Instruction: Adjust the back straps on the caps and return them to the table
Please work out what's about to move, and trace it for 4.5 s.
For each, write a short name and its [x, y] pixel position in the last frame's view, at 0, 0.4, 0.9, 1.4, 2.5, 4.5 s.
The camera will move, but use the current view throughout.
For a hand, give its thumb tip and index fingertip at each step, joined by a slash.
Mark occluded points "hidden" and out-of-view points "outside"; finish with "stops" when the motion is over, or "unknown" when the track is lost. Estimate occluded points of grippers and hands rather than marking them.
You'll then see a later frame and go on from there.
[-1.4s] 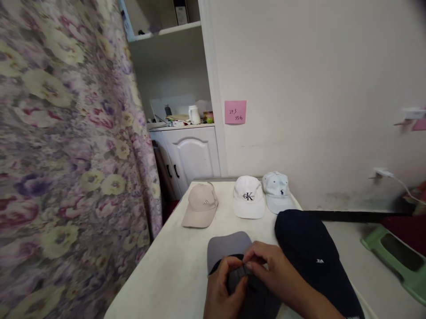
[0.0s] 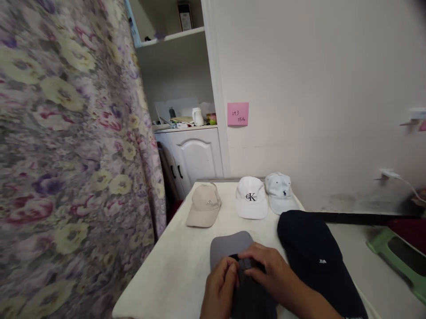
gray cap with Always lettering: [244, 282] [245, 285] [242, 284] [241, 285] [252, 302] [248, 263]
left hand: [237, 261]/[239, 280] [240, 261]/[236, 275] [233, 262]/[231, 272] [237, 268]/[233, 284] [243, 265]/[240, 281] [212, 244]/[220, 235]
right hand: [252, 273]/[236, 263] [253, 277]/[239, 268] [253, 276]/[240, 265] [249, 289]/[245, 278] [272, 268]/[268, 271] [272, 252]/[268, 244]

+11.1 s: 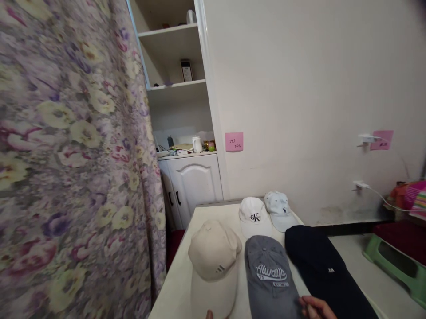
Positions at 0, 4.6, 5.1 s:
beige baseball cap: hidden [210, 275] [206, 288]

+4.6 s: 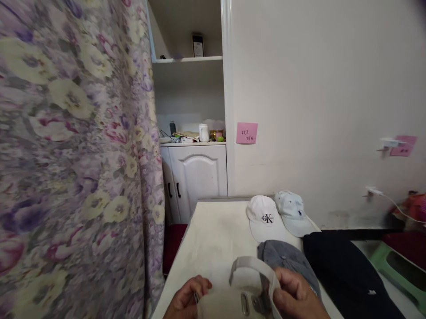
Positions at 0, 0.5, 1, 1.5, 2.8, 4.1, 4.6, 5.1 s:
beige baseball cap: [236, 297] [230, 313] outside outside [266, 315] [242, 310] [243, 311] [238, 310]
right hand: [273, 294]/[265, 294] [267, 303]/[264, 310] [273, 309]/[269, 316] [284, 314]/outside [270, 297]/[273, 306] [246, 311]/[250, 306] [258, 275]/[256, 303] unknown

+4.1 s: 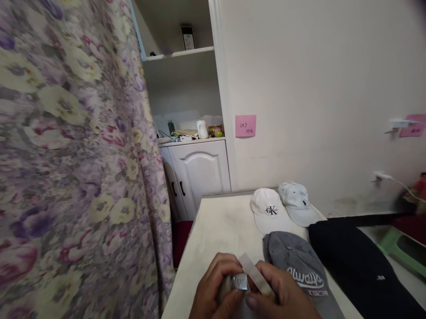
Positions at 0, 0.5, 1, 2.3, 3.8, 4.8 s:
beige baseball cap: [245, 303] [247, 304] [241, 304] [247, 309] [248, 310] [249, 311]
left hand: [241, 291]/[245, 278] [239, 288]/[244, 272] [233, 287]/[236, 272] [245, 301]/[249, 280] [250, 304]/[253, 287] [251, 309]/[255, 296]
right hand: [249, 303]/[254, 298] [260, 268]/[260, 295] unknown

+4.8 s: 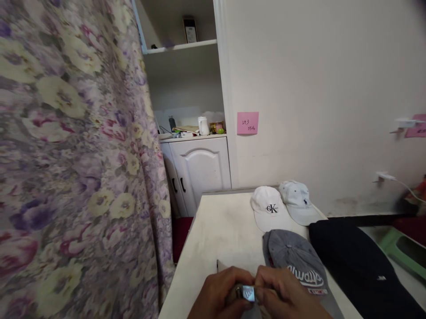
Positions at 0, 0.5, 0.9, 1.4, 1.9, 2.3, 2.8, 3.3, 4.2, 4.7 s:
beige baseball cap: [248, 307] [248, 305] [249, 306] [234, 305] [217, 314] [220, 313] [226, 311] [229, 310] [227, 313] [228, 315]
left hand: [249, 306]/[254, 292] [249, 299]/[253, 285] [252, 298]/[255, 286] [232, 280]/[234, 275] [212, 296]/[221, 285] [220, 293]/[226, 283] [227, 294]/[230, 284] [229, 294]/[231, 283] [226, 300]/[231, 281] [226, 304]/[229, 294]
right hand: [256, 292]/[264, 305] [252, 282]/[260, 294] [250, 284]/[261, 297] [245, 283]/[247, 291] [223, 301]/[226, 307] [231, 290]/[237, 299] [236, 290]/[242, 296] [239, 288]/[245, 295] [232, 298]/[239, 305] [232, 295]/[238, 298]

